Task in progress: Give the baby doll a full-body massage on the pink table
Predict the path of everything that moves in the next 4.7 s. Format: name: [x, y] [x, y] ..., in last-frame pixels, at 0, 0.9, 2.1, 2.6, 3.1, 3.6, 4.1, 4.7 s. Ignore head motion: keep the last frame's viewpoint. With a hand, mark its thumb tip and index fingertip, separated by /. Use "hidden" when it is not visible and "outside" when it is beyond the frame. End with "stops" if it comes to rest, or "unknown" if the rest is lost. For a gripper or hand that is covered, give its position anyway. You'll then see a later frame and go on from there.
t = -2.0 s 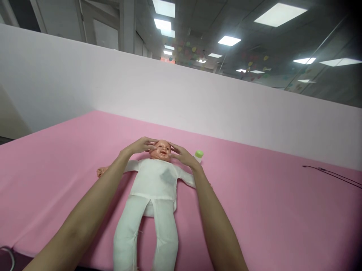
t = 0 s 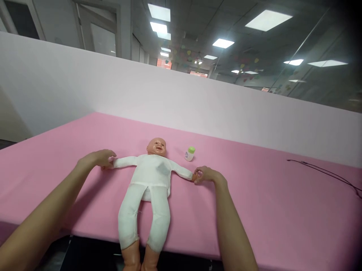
left hand: [113, 165]/[116, 159] [139, 161]/[140, 157] [134, 156]/[135, 153] [139, 162]/[144, 160] [130, 152]/[129, 152] [139, 164]/[146, 162] [134, 154]/[133, 153] [131, 151]/[130, 153]
right hand: [197, 183]/[196, 176] [173, 169]/[170, 164] [176, 165]/[175, 160] [169, 173]/[166, 168] [182, 161]/[183, 163] [169, 174]/[166, 168] [177, 164]/[178, 161] [180, 163]/[182, 163]

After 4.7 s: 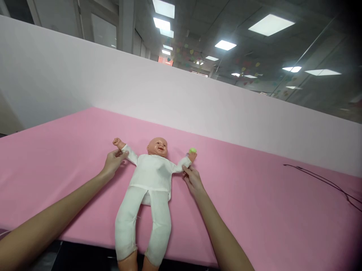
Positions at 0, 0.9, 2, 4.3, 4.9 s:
baby doll in white outfit: [151, 180] [151, 180] [151, 180] [150, 194] [150, 194]
left hand: [131, 151]/[129, 152] [132, 152]/[131, 152] [120, 151]/[115, 151] [157, 141]/[174, 141] [143, 148]/[152, 151]
right hand: [181, 165]/[183, 165] [181, 165]/[183, 164] [195, 166]/[197, 168] [143, 168]/[154, 146] [167, 165]/[167, 157]

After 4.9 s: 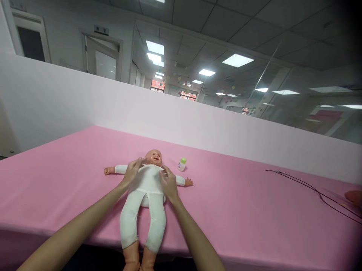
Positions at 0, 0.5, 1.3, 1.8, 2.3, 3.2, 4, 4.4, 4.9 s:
left hand: [141, 157]/[148, 160] [143, 171]/[145, 168] [134, 171]/[134, 169] [124, 170]/[118, 167] [121, 167]/[117, 160] [137, 160]/[132, 167] [127, 178]/[131, 177] [137, 162]/[132, 168] [132, 175]/[132, 173]
right hand: [160, 172]/[160, 165] [160, 175]/[161, 169] [176, 177]/[174, 178] [181, 174]/[187, 177] [173, 174]/[177, 173] unknown

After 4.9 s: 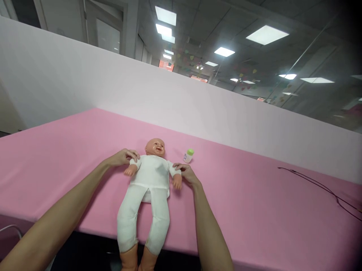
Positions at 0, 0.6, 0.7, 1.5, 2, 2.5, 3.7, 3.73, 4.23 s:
left hand: [134, 164]/[135, 162] [141, 152]/[136, 158] [141, 152]/[136, 158] [139, 156]/[140, 155] [140, 156]/[139, 157] [138, 162]/[140, 160] [133, 164]/[135, 160] [134, 163]/[137, 157] [124, 142]/[119, 140]
right hand: [175, 172]/[175, 169] [172, 160]/[175, 166] [172, 160]/[175, 166] [174, 164]/[174, 160] [174, 164]/[174, 161] [174, 169]/[174, 164] [174, 171]/[174, 167] [174, 170]/[174, 166] [188, 156]/[185, 155]

